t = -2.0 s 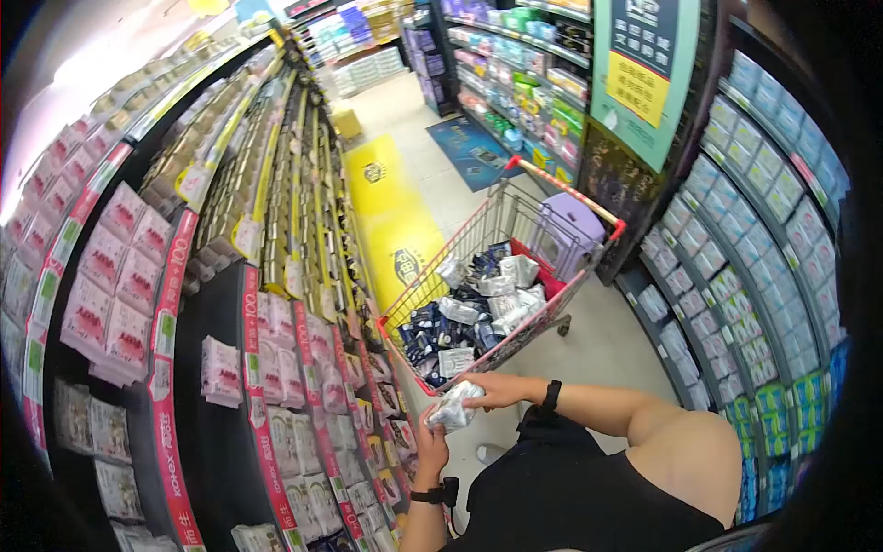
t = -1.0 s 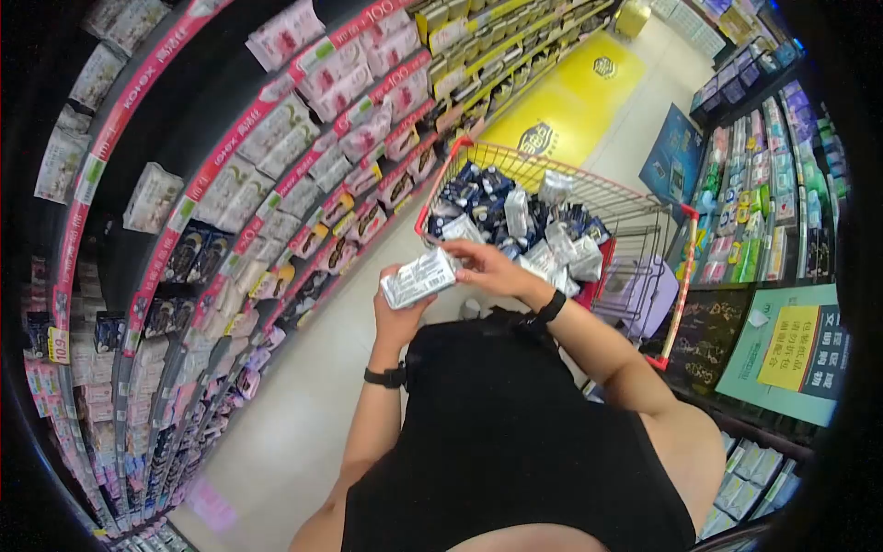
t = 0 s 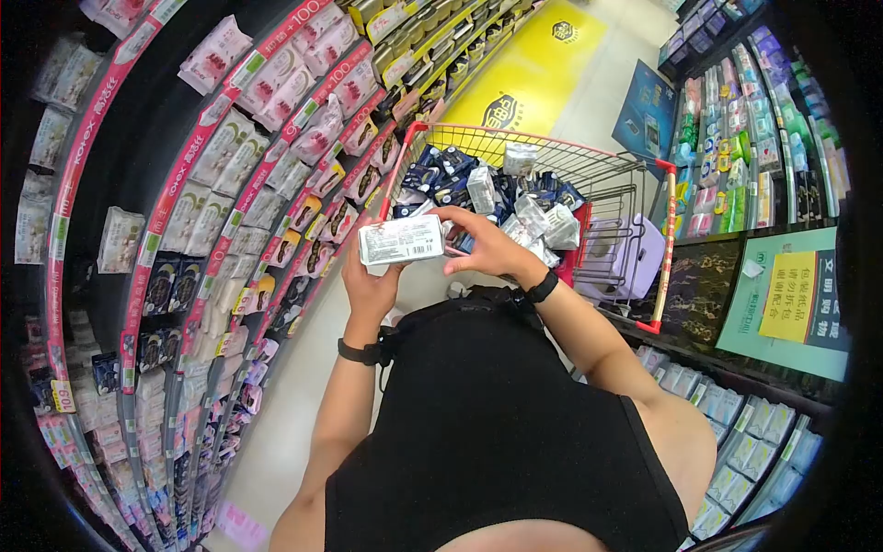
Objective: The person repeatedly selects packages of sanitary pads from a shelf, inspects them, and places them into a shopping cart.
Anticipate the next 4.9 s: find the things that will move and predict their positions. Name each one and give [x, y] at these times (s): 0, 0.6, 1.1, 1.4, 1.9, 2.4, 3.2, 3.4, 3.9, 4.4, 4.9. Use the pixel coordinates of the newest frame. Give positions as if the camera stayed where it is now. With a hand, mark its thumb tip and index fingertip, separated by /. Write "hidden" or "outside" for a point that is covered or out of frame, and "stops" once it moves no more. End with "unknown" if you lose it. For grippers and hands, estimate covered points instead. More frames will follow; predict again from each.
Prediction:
white sanitary pad pack: [402, 240] [409, 248] [422, 241] [419, 242] [424, 232] [420, 242] [428, 247] [421, 246] [423, 246] [413, 242] [429, 240]
left hand: [409, 255]/[377, 221] [413, 267]/[392, 237] [436, 259]/[421, 225] [422, 258]/[411, 224] [432, 277]/[401, 230] [421, 253]/[401, 220] [433, 261]/[407, 227] [441, 259]/[408, 221] [437, 259]/[418, 219] [446, 258]/[400, 214] [470, 258]/[444, 218]
right hand: [442, 268]/[431, 217] [446, 265]/[439, 224] [463, 259]/[468, 223] [461, 256]/[462, 218] [464, 242]/[456, 205] [467, 252]/[459, 209] [469, 271]/[459, 211] [470, 273]/[462, 201] [470, 242]/[455, 209] [471, 257]/[461, 200] [486, 252]/[476, 203]

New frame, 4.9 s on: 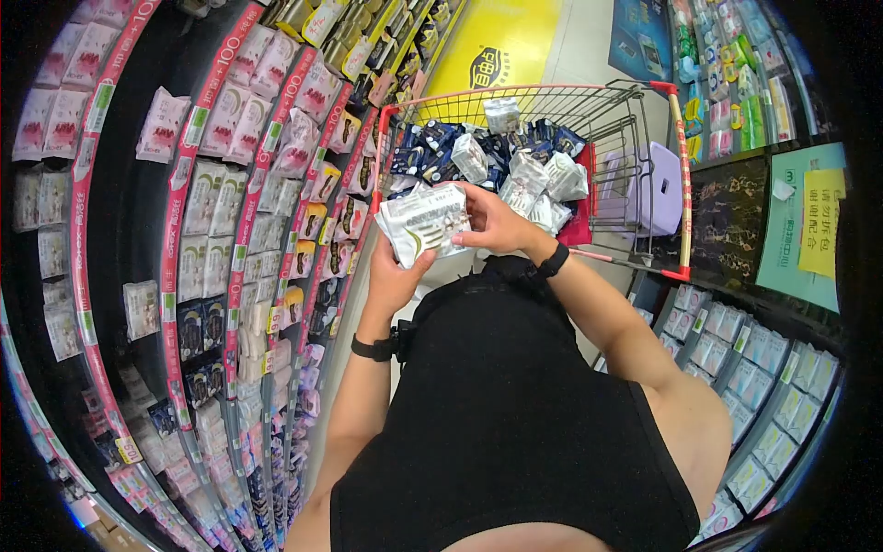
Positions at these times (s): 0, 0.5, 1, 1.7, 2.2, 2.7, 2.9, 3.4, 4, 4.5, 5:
white sanitary pad pack: [425, 224] [430, 223] [440, 217] [403, 131] stops
white sanitary pad pack: [28, 201] [28, 201] [28, 201] [28, 201] [28, 201] [28, 201] [28, 201] [27, 200] [28, 235] [250, 285] [258, 267]
left hand: [439, 251]/[407, 213] [429, 243]/[406, 205] [443, 220]/[421, 190] [361, 224]/[365, 217] [290, 242]/[295, 239] [255, 284]/[259, 280] [240, 310]/[244, 304] [238, 338]/[242, 335] [245, 317]/[247, 314] [247, 308]/[232, 276] [239, 264]/[249, 245]
right hand: [455, 241]/[437, 188] [471, 205]/[443, 185] [484, 208]/[471, 184] [454, 165]/[434, 177] [357, 155]/[329, 171] [40, 263]/[41, 254] [32, 296]/[31, 292] unknown

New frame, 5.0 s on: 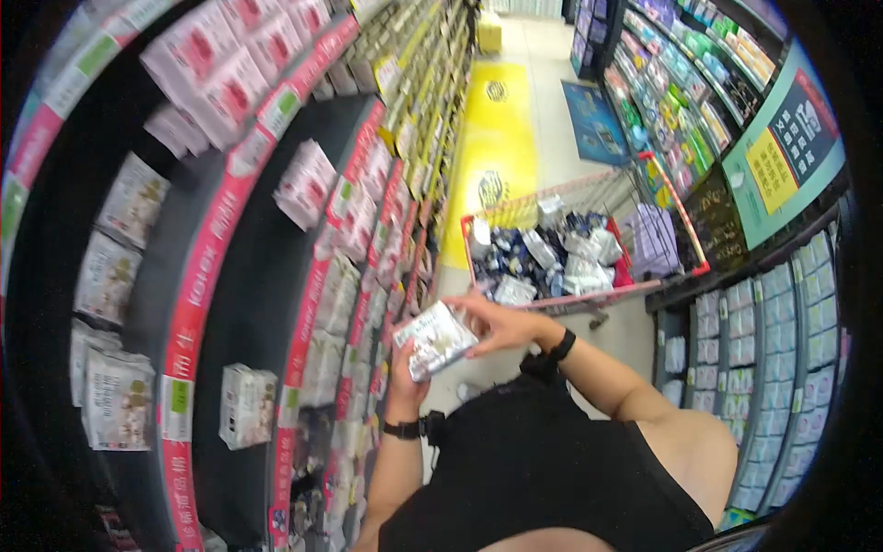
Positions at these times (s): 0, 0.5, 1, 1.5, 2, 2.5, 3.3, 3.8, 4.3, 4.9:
white sanitary pad pack: [435, 339] [453, 322] [494, 318] [543, 276] [559, 260] [545, 256] [573, 250] [558, 259] [573, 235] [572, 211]
left hand: [411, 339]/[413, 322] [433, 327]/[438, 309] [493, 302]/[497, 292] [600, 268]/[562, 235] [618, 239]/[586, 206] [604, 234]/[579, 208] [616, 232]/[602, 204] [592, 231]/[586, 232] [607, 214]/[603, 211] [575, 228]/[569, 223]
right hand: [470, 358]/[445, 299] [488, 298]/[473, 285] [545, 284]/[514, 271] [599, 208]/[559, 223] [631, 201]/[590, 206] [614, 232]/[597, 208] [632, 210]/[616, 209] [630, 236]/[625, 218] [638, 229]/[632, 239] [606, 230]/[603, 235]

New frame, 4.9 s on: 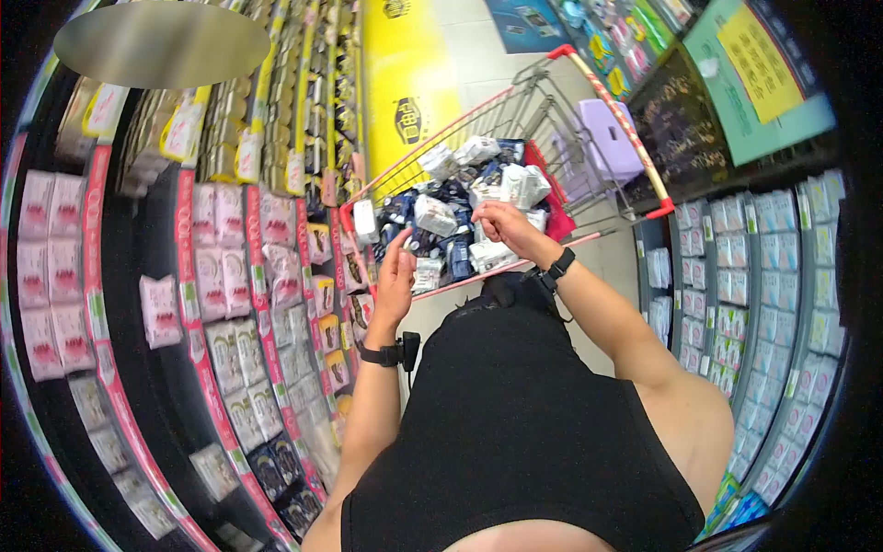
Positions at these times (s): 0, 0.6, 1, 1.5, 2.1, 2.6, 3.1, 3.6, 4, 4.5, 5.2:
white sanitary pad pack: [91, 403] [91, 403] [89, 399] [89, 366] [259, 355] [350, 382] [363, 350] [401, 321] [423, 288] [437, 247] [482, 216]
left hand: [405, 251]/[410, 230] [314, 409]/[323, 397] [322, 454]/[326, 445] [320, 461]/[323, 456] [310, 431]/[292, 420] [345, 413]/[310, 393] [366, 375]/[313, 353] [415, 330]/[362, 305] [442, 288]/[397, 263] [414, 229]/[404, 211] [468, 225]/[456, 203]
right hand: [480, 211]/[476, 220] [188, 435]/[180, 423] [99, 441]/[82, 445] [95, 403]/[72, 403] [201, 377]/[205, 380] [317, 347]/[317, 368] [358, 390]/[322, 334] [404, 345]/[382, 289] [434, 297]/[420, 246] [485, 260]/[458, 218] [524, 185]/[521, 173]

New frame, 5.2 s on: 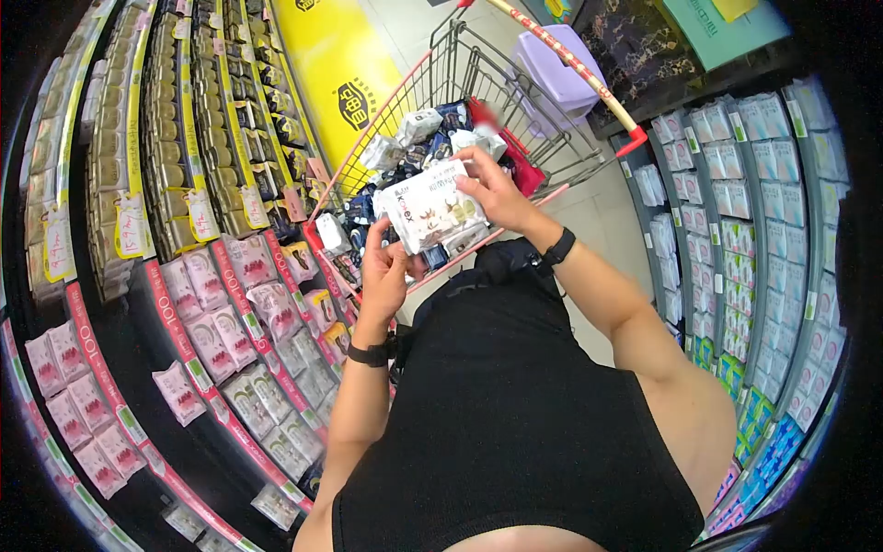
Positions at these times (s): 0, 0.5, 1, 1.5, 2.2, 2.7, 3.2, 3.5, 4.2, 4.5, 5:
white sanitary pad pack: [433, 206] [434, 220] [429, 228] [413, 250] [397, 239] stops
white sanitary pad pack: [183, 521] [183, 521] [183, 521] [183, 521] [183, 521] [183, 521] [183, 521] [171, 515] [315, 418] [346, 439] [314, 444]
left hand: [405, 241]/[390, 216] [396, 242]/[384, 220] [389, 254]/[380, 231] [377, 296]/[356, 267] [337, 377]/[331, 369] [343, 447]/[344, 442] [370, 465]/[373, 460] [368, 467]/[371, 463] [343, 461]/[304, 464] [352, 462]/[323, 449] [302, 466]/[301, 454]
right hand: [455, 177]/[450, 161] [457, 197]/[429, 180] [440, 209]/[423, 191] [416, 262]/[405, 249] [376, 282]/[383, 285] [209, 517]/[205, 514] [190, 527]/[174, 537] [179, 514]/[160, 515] [302, 418]/[291, 404] [333, 432]/[326, 422] [322, 458]/[294, 432]

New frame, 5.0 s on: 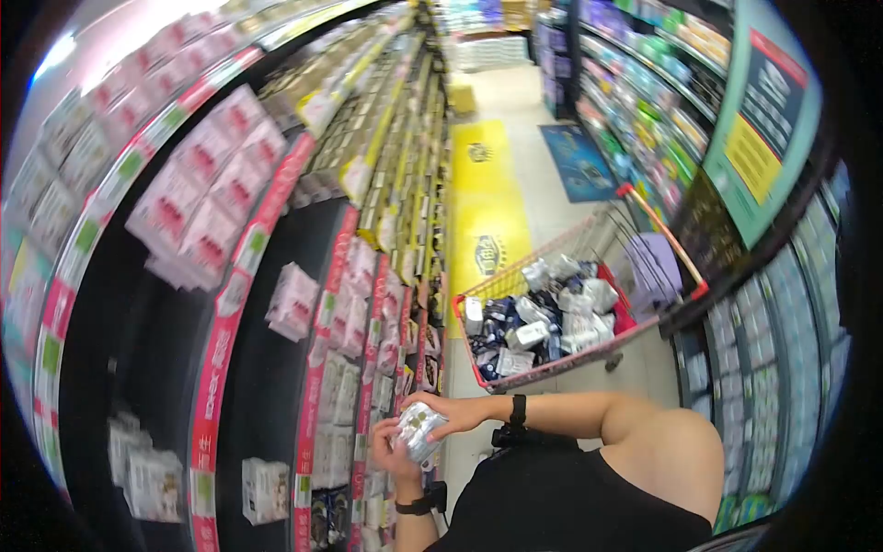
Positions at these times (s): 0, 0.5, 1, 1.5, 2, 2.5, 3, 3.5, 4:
white sanitary pad pack: [418, 431] [432, 406] [503, 349] [547, 313] [566, 302] [547, 306] [518, 319] [517, 321] [562, 305]
left hand: [401, 438]/[399, 431] [423, 421]/[406, 405] [513, 363]/[485, 340] [558, 323]/[534, 302] [574, 315]/[565, 303] [544, 321]/[536, 302] [514, 335]/[506, 317] [500, 333]/[490, 326] [546, 311]/[546, 316]
right hand: [428, 441]/[404, 408] [442, 408]/[423, 384] [530, 322]/[509, 327] [572, 301]/[557, 295] [590, 291]/[585, 289] [572, 310]/[572, 293] [541, 323]/[540, 308] [541, 312]/[539, 306] [584, 293]/[585, 290]

